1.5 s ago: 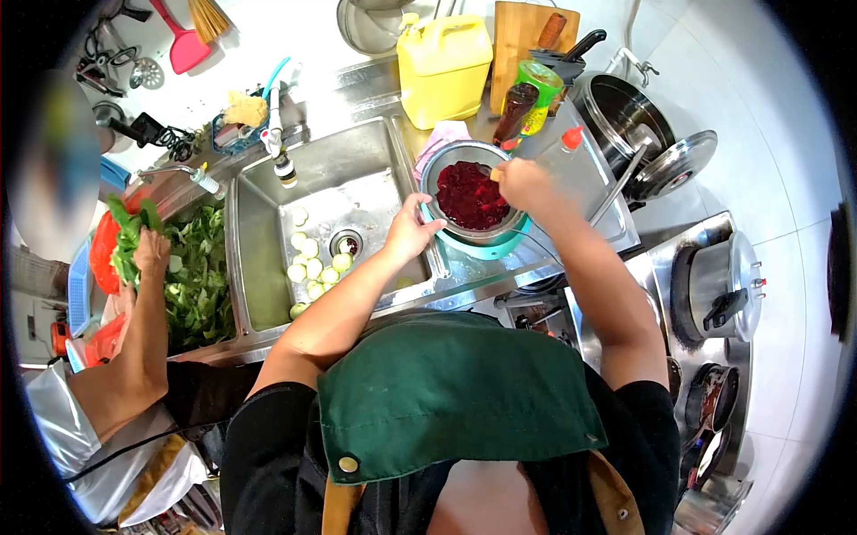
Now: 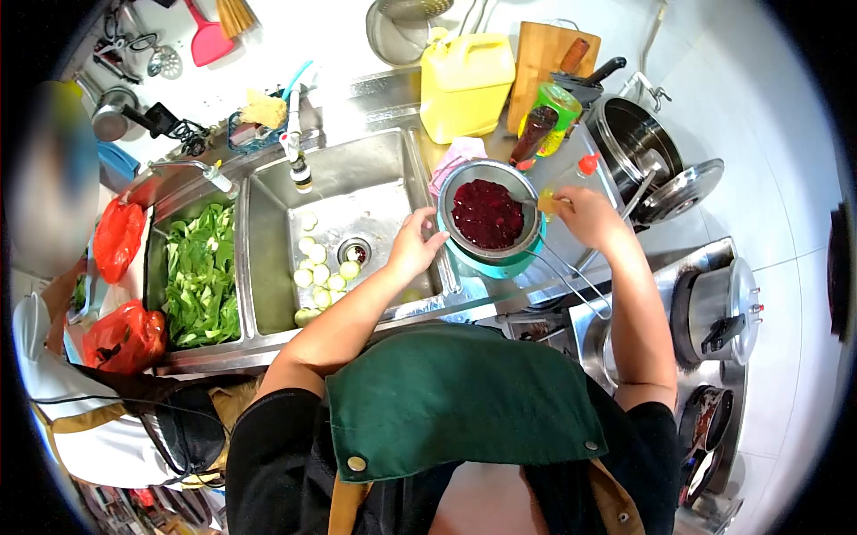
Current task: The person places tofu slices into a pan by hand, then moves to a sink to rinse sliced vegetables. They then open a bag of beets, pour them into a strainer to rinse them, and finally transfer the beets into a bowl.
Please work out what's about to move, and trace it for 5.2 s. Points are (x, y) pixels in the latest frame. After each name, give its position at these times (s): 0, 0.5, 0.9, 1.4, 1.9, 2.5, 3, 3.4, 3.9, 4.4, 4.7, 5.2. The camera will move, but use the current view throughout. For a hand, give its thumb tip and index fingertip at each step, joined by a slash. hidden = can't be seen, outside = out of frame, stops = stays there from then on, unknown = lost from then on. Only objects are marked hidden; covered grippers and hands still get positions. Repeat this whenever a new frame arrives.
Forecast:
small knife with wooden handle: (541, 203) (380, 212) (312, 203) (327, 207) (244, 183) (239, 169) stops
metal mesh strainer with beets: (489, 211) (489, 208) (489, 208) (489, 208) (489, 208) (501, 218) (394, 211) (337, 233) (304, 194) (356, 239) (363, 251) (365, 263)
turquoise plastic bowl: (495, 230) (495, 230) (495, 230) (495, 230) (495, 230) (495, 230) (495, 230) (495, 230) (495, 230) (495, 230) (494, 219) (456, 167)
left hand: (444, 235)/(433, 214) (284, 148)/(264, 144) (292, 191)/(296, 194) (328, 212)/(338, 216) (255, 184)/(260, 185) (258, 175)/(257, 175) (324, 205)/(328, 207) (297, 226)/(312, 220) (271, 201)/(286, 184) (299, 229)/(307, 234) (452, 213)/(442, 215) (423, 214)/(435, 217)
right hand: (561, 209)/(559, 202) (405, 236)/(405, 218) (327, 217)/(330, 215) (347, 228)/(352, 226) (539, 263)/(552, 231) (561, 289)/(567, 283) (445, 298)/(464, 291) (380, 280)/(392, 274) (342, 240)/(354, 232) (405, 292)/(416, 283) (428, 317)/(436, 306) (436, 323)/(443, 312)

